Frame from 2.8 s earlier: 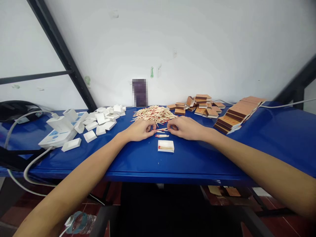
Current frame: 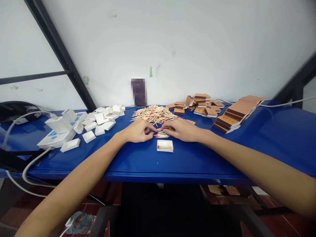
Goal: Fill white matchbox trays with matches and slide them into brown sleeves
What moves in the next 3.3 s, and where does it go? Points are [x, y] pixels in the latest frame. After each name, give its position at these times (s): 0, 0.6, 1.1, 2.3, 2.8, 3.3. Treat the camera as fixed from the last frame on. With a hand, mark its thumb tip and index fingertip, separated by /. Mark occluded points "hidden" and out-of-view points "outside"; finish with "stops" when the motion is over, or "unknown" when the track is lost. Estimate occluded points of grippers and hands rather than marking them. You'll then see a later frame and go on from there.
left hand: [151, 135]/[158, 134] [150, 135]/[158, 135] [154, 135]/[159, 134] [158, 135]/[157, 135] stops

